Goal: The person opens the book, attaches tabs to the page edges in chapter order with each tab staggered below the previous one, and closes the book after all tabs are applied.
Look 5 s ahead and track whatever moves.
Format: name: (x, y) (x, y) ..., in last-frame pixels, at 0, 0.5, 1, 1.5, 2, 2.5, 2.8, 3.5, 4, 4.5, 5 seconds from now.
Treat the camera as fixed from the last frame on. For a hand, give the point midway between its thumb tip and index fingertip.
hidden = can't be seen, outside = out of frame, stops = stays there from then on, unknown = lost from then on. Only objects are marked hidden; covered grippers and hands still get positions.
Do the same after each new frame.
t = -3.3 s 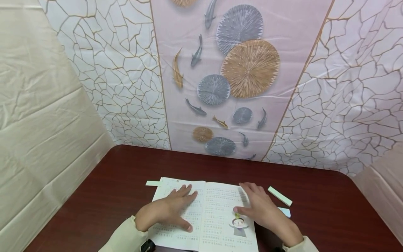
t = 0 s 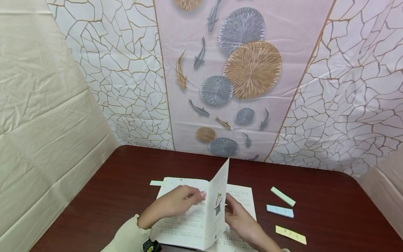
left hand: (209, 197) (208, 181) (197, 175) (180, 184) (171, 192) (169, 198) (169, 194) (195, 196) (204, 208) stops
right hand: (219, 198) (212, 202) (204, 214) (204, 217) (205, 219) (204, 224) stops

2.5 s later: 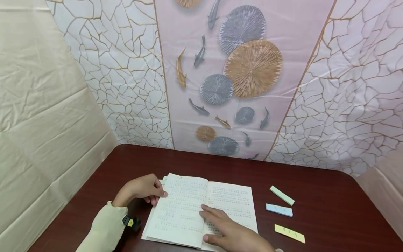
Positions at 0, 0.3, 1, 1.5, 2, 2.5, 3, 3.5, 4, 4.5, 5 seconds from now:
left hand: (168, 197) (168, 193) (195, 195) (203, 207) stops
right hand: (204, 223) (204, 224) (202, 224) (202, 223) (203, 224) (202, 222) (221, 204) (244, 197) (244, 196) (251, 175) (219, 196)

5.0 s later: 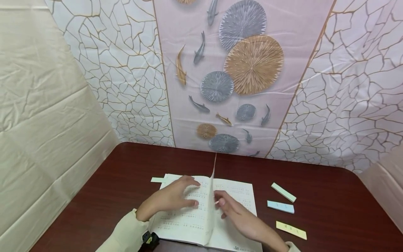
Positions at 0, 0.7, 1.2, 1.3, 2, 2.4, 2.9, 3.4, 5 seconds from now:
left hand: (204, 192) (190, 176) (171, 188) (169, 190) (176, 190) (197, 197) (204, 205) stops
right hand: (220, 194) (208, 209) (206, 214) (206, 216) (205, 221) (204, 222) (205, 223) (212, 212) (245, 186)

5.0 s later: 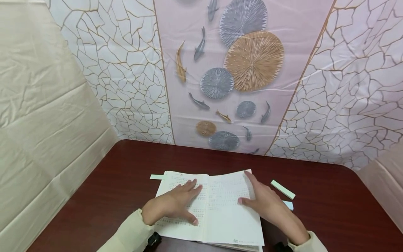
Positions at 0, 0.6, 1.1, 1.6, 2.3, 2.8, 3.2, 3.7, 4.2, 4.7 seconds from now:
left hand: (205, 203) (204, 203) (199, 187) (181, 183) (168, 193) (185, 187) (200, 199) (202, 204) stops
right hand: (245, 183) (236, 177) (212, 203) (206, 213) (206, 216) (207, 218) (206, 218) (206, 219) (230, 204) (268, 198)

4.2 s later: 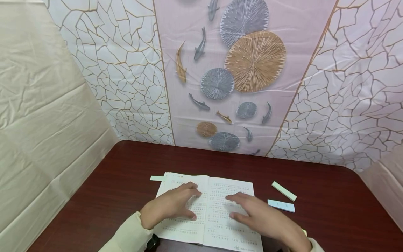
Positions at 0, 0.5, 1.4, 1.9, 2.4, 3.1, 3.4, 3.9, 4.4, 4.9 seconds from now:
blue sticky tab pad: (281, 206) (281, 206) (268, 199) (242, 205) (225, 217) (222, 218) (222, 218) (220, 219) (215, 218) (218, 220)
left hand: (202, 206) (203, 206) (203, 206) (203, 206) (207, 206) (218, 216) stops
right hand: (231, 206) (269, 199) (270, 200) (240, 203) (227, 216) (223, 216) (223, 217) (226, 218) (222, 218) (227, 214)

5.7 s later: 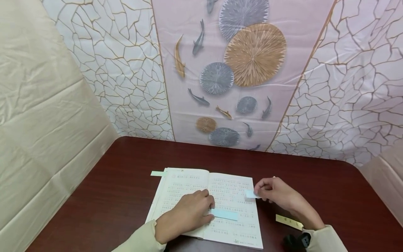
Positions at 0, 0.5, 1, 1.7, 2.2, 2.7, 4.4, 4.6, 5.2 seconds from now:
blue sticky tab pad: (225, 214) (224, 214) (225, 213) (224, 213) (223, 213) (222, 212) hidden (283, 195) (283, 195)
single blue sticky tab: (254, 195) (256, 197) (258, 197) (257, 198) (257, 197) (261, 198) (261, 198) (261, 198) hidden
left hand: (216, 213) (216, 213) (216, 212) (216, 212) (216, 212) (217, 212) (217, 218) (217, 218) (208, 199)
right hand: (259, 192) (260, 194) (256, 195) (256, 195) (255, 189) (226, 216) unknown

